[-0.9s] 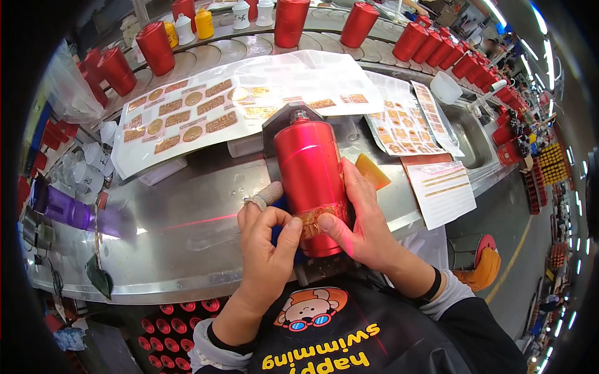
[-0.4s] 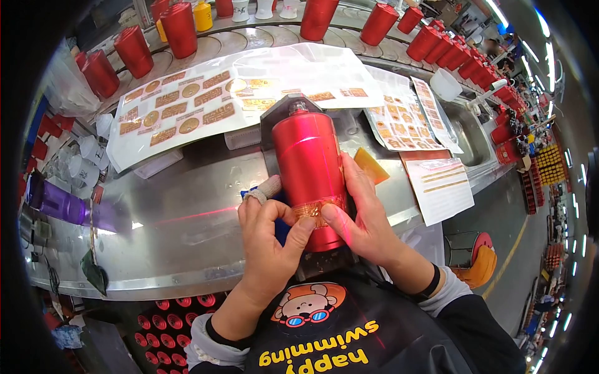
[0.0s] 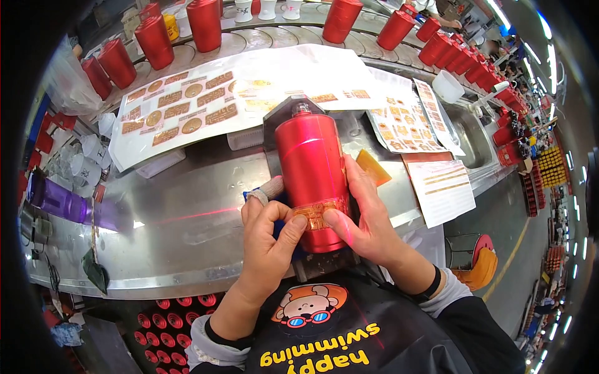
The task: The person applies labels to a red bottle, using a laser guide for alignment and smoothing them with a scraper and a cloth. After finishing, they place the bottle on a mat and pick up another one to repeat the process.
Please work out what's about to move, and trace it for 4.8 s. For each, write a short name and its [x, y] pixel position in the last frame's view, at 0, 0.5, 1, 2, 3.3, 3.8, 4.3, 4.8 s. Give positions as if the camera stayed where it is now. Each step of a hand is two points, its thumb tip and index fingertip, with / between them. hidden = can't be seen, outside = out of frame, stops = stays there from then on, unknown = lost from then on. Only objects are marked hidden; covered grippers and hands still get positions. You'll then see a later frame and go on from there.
red bottle with gold labels: [314, 180] [315, 178] [314, 180] [318, 180] [320, 181] [329, 182] [336, 175] [332, 180]
dark green scraper: hidden [366, 186] [329, 251] [363, 213] [381, 240] [365, 225] [387, 215] [353, 148]
left hand: [303, 219]/[291, 223] [329, 248]/[308, 209] [321, 247]/[274, 201] [328, 249]/[300, 213] [317, 227]/[279, 183] [326, 251]/[312, 207] [351, 229]/[356, 193] [307, 131]/[297, 98]
right hand: [324, 217]/[349, 156] [353, 196]/[369, 149] [349, 237]/[342, 228] [366, 198]/[360, 196] [373, 250]/[379, 235] [366, 219]/[362, 216] [387, 211]/[386, 208] [350, 154]/[354, 143]

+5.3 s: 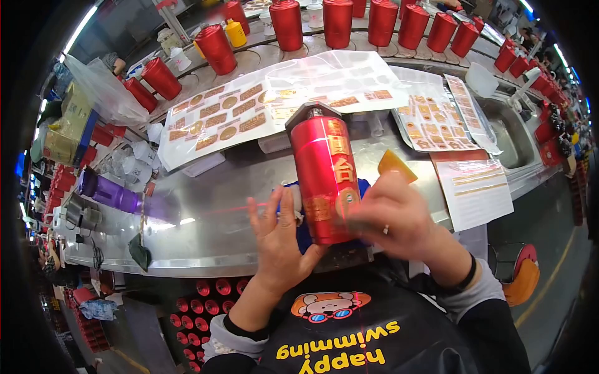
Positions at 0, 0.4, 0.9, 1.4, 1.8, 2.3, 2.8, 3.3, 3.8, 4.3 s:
dark green scraper: [354, 224] [340, 263] [356, 238] [364, 205] [363, 196] [375, 199] [368, 240] [375, 227] [373, 221] [384, 217]
left hand: [327, 241]/[287, 191] [333, 238]/[299, 190] [337, 245]/[298, 186] [315, 204]/[297, 171] [354, 256]/[360, 223] [338, 244]/[301, 196] [328, 245]/[295, 198] [327, 221]/[302, 183] [331, 223]/[303, 181] [334, 241]/[336, 216]
right hand: [355, 231]/[353, 216] [361, 275]/[348, 265] [352, 247]/[352, 232] [359, 195]/[362, 191] [359, 194]/[364, 193] [364, 206]/[371, 193] [369, 253]/[368, 238] [374, 223]/[374, 216] [371, 216]/[370, 212] [380, 217]/[381, 210]

